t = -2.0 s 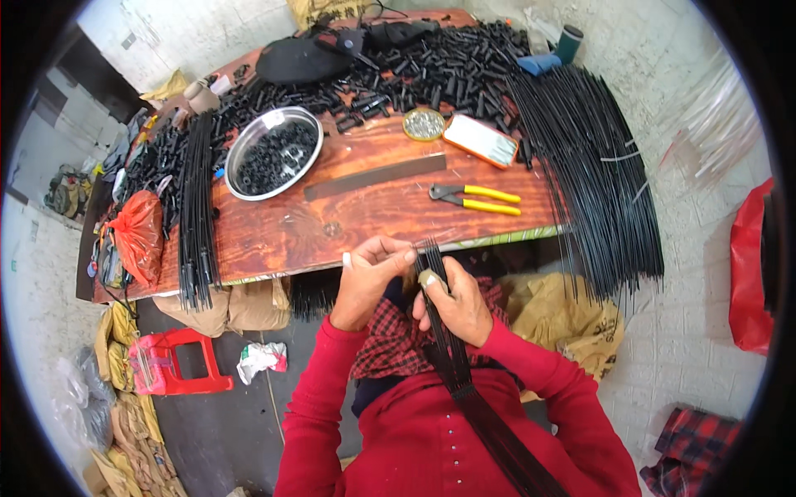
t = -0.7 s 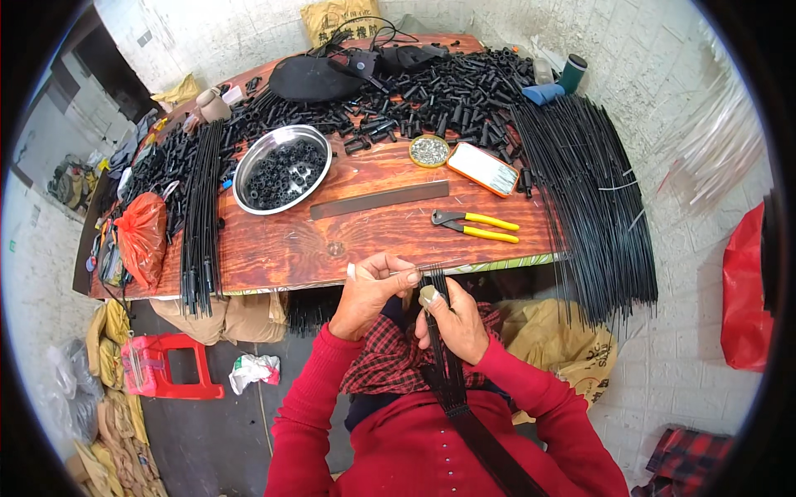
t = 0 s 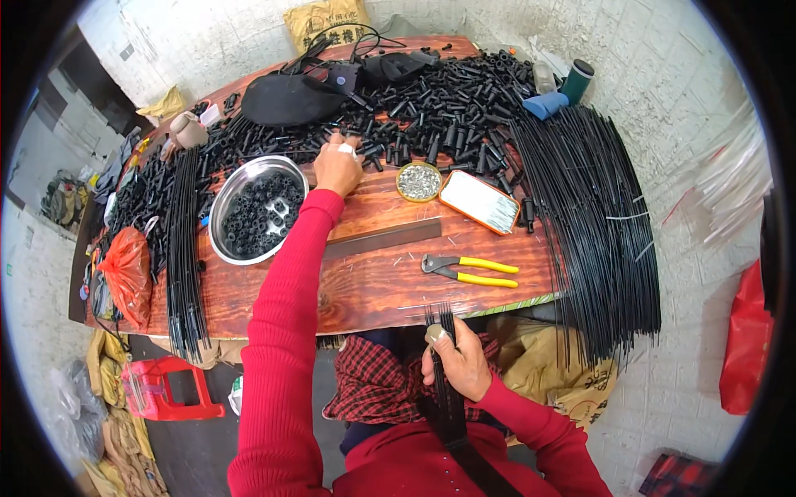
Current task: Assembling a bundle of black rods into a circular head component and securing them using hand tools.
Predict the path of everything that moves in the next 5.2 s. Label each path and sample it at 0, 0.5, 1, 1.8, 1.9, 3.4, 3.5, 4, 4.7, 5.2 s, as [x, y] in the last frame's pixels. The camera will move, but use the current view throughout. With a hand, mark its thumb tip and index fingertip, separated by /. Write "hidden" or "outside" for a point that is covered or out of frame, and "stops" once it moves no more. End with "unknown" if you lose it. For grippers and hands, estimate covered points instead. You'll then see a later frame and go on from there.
bundle of black umbrella ribs: [454, 439] [458, 442] [460, 445] [462, 444] [462, 444] [465, 447] [466, 447] [466, 454] [445, 475] [448, 473]
slim black plastic notched head: hidden hidden hidden hidden hidden [342, 167] [345, 168] [390, 277] [375, 342] [381, 334]
black plastic runner sleeve: hidden hidden hidden hidden hidden hidden hidden [362, 318] [355, 359] [359, 351]
left hand: [362, 157]/[359, 143] [356, 159]/[351, 149] [348, 145]/[349, 159] [381, 167]/[373, 159] [381, 168]/[373, 162] [351, 177]/[337, 175] [352, 182]/[337, 182] [383, 272]/[391, 271] [371, 346]/[384, 339] [374, 335]/[384, 330]
right hand: [435, 330]/[432, 338] [437, 333]/[432, 341] [435, 338]/[429, 345] [435, 336]/[431, 344] [436, 336]/[431, 343] [434, 341]/[426, 347] [436, 341]/[428, 347] [439, 348]/[431, 355] [408, 375]/[402, 377] [414, 373]/[406, 376]

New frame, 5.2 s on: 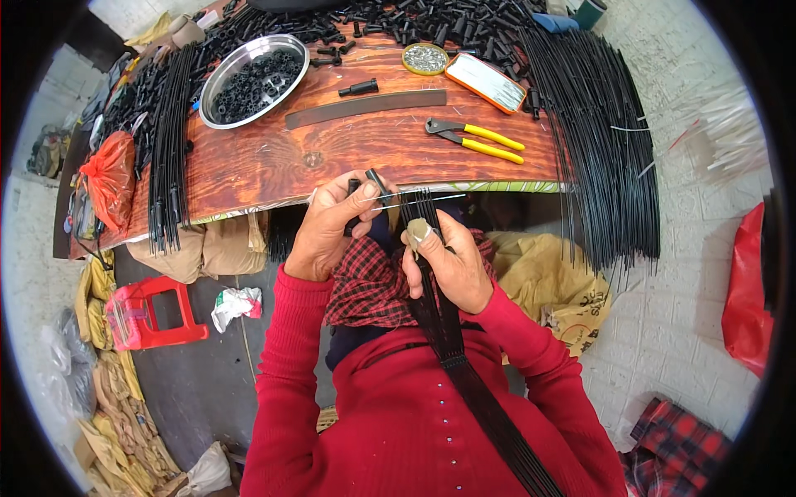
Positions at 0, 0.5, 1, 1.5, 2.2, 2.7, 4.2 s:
black plastic runner sleeve: [352, 205] [359, 202] [362, 201] [363, 204] [362, 205] [352, 227] [354, 209]
left hand: [371, 182]/[382, 183] [372, 180]/[382, 181] [374, 178]/[381, 183] [379, 181]/[387, 185] [379, 184]/[382, 187] [349, 189]/[384, 185] [387, 202]/[388, 181]
right hand: [416, 223]/[404, 237] [418, 222]/[406, 235] [417, 219]/[404, 233] [417, 220]/[404, 234] [417, 219]/[403, 234] [414, 217]/[406, 228] [412, 216]/[398, 212]

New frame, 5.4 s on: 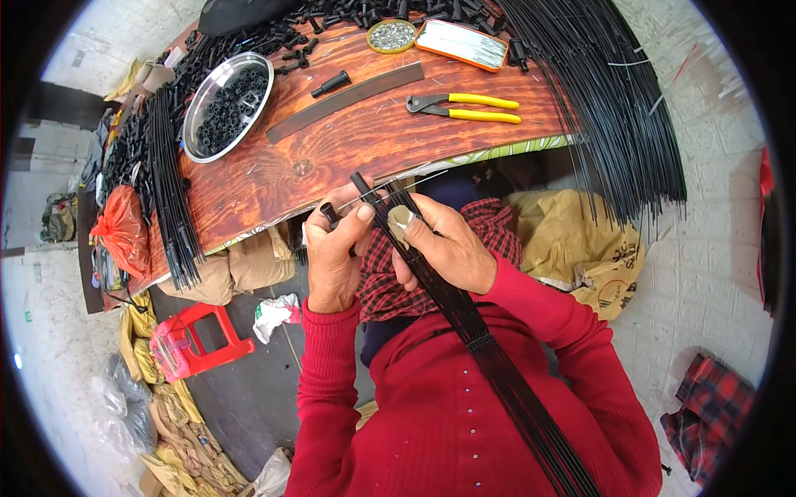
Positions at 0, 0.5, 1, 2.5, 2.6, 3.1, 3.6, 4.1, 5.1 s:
slim black plastic notched head: [363, 188] [364, 193] [368, 187] [357, 191] [357, 190] [360, 188] [362, 189] [375, 182] [343, 210]
black plastic runner sleeve: [333, 220] [337, 225] [346, 223] [331, 218] [330, 218] [334, 222] [336, 221] [345, 221] [320, 188]
left hand: [366, 208]/[366, 180] [361, 214]/[366, 186] [367, 209]/[374, 187] [351, 213]/[358, 182] [351, 211]/[359, 183] [358, 211]/[363, 183] [358, 215]/[367, 184] [364, 205]/[370, 181] [313, 187]/[319, 143]
right hand: [400, 212]/[380, 216] [394, 217]/[379, 223] [400, 217]/[376, 205] [396, 215]/[370, 222] [397, 215]/[370, 222] [397, 213]/[370, 217] [393, 214]/[372, 218] [404, 208]/[379, 200] [379, 229]/[358, 227]

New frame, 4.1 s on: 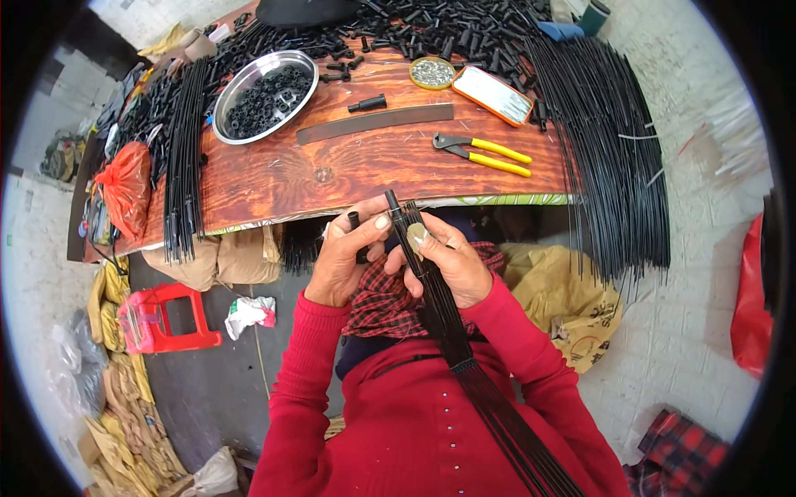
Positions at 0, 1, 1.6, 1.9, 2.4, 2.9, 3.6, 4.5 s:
slim black plastic notched head: [393, 203] [360, 222] hidden hidden hidden hidden hidden hidden
black plastic runner sleeve: [357, 232] [343, 195] [349, 203] [348, 203] [348, 201] [346, 201] [347, 206] [349, 209]
left hand: [379, 222]/[388, 201] [338, 193]/[351, 154] [348, 207]/[357, 170] [346, 206]/[355, 176] [350, 206]/[355, 175] [346, 211]/[354, 172] [351, 216]/[356, 177] [353, 224]/[361, 191]
right hand: [417, 231]/[393, 220] [391, 246]/[369, 240] [389, 245]/[370, 239] [388, 245]/[370, 240] [387, 243]/[368, 238] [388, 244]/[368, 237] [389, 244]/[370, 238] [387, 248]/[369, 244]

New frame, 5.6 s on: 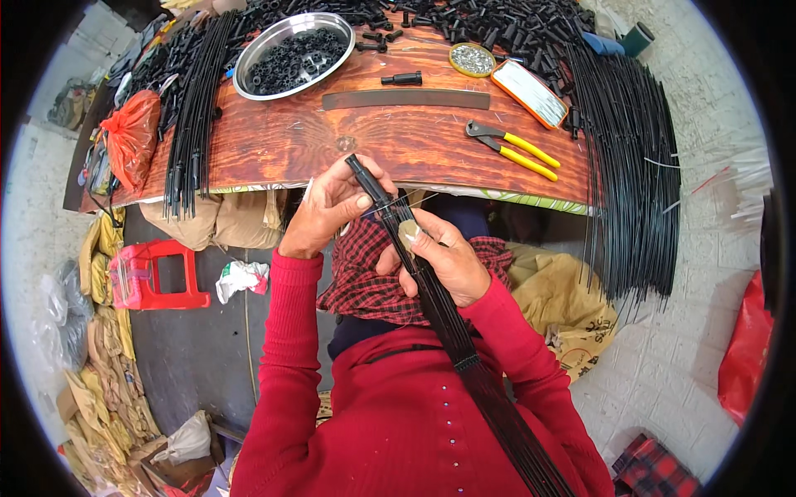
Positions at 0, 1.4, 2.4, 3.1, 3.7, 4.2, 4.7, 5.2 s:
black plastic runner sleeve: [367, 181] [366, 181] [363, 183] [364, 179] [368, 176] [367, 179] [384, 174] [404, 163]
left hand: [373, 200]/[378, 171] [363, 203]/[371, 166] [381, 225]/[360, 157] [379, 219]/[363, 157] [385, 214]/[365, 155] [385, 217]/[371, 155] [397, 221]/[385, 154] [413, 206]/[400, 149]
right hand: [409, 226]/[386, 218] [412, 227]/[385, 224] [407, 227]/[384, 238] [408, 224]/[387, 232] [411, 221]/[388, 227] [417, 222]/[388, 231] [424, 222]/[394, 211] [441, 210]/[409, 199]

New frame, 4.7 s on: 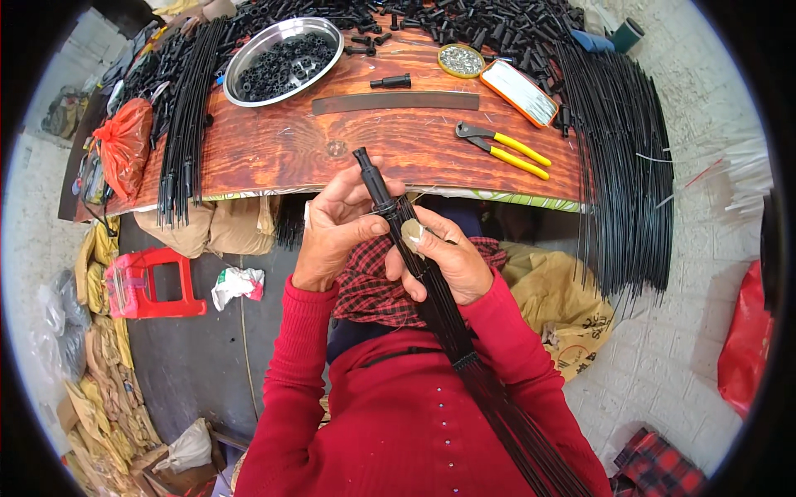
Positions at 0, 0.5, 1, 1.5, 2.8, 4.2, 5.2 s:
bundle of black umbrella ribs: [464, 360] [470, 353] [471, 336] [434, 250] [335, 174] [346, 182] [346, 181]
black plastic runner sleeve: [374, 179] [394, 167] [403, 147] [396, 81] [317, 62] [317, 75] [321, 75]
left hand: [389, 225]/[375, 158] [404, 209]/[390, 153] [403, 226]/[372, 145] [463, 313]/[393, 175] [325, 89]/[329, 77] [322, 106]/[322, 85] [343, 112]/[332, 80]
right hand: [415, 225]/[385, 215] [432, 213]/[400, 202] [435, 183]/[416, 182] [412, 120]/[401, 120] [340, 125]/[344, 75] [356, 135]/[345, 136] [348, 144]/[351, 140]

